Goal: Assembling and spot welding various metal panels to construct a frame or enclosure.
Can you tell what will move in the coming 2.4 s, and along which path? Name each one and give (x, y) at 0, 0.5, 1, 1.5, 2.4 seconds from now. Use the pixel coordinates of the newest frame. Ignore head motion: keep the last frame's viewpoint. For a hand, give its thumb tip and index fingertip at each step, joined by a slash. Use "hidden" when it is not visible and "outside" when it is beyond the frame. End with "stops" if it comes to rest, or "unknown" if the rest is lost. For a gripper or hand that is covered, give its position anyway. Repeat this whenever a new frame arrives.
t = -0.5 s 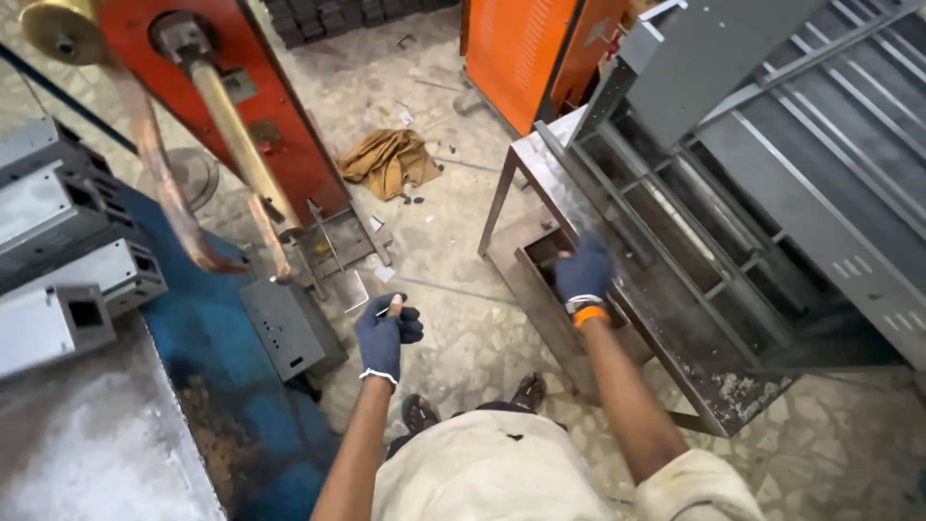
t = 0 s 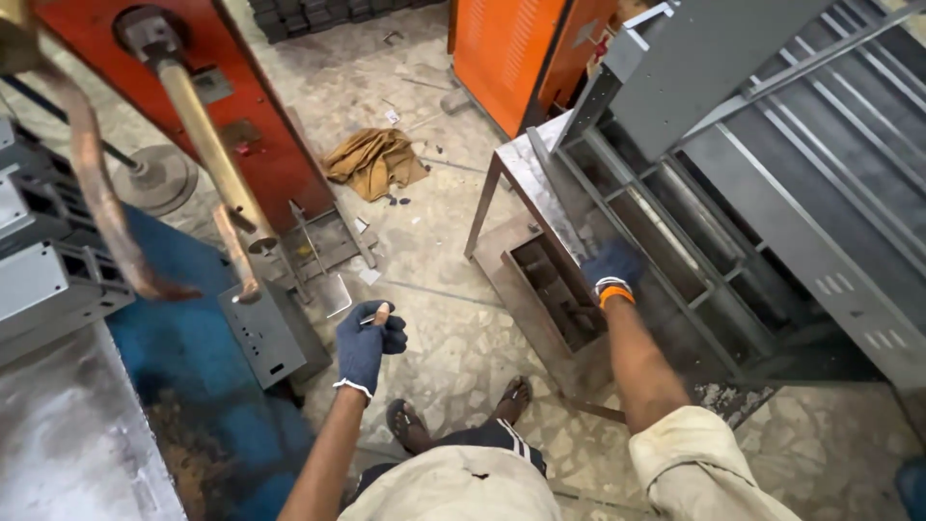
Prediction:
long flat metal file: (566, 195) (531, 262) (286, 251) (278, 290) (282, 283)
left hand: (386, 306)/(391, 309) (376, 293)/(388, 306) (146, 273)/(192, 283) (163, 295)/(185, 304) (172, 307)/(209, 301)
right hand: (581, 256)/(617, 238) (516, 328)/(518, 326) (419, 326)/(394, 301) (425, 270)/(413, 248) (396, 237)/(394, 214)

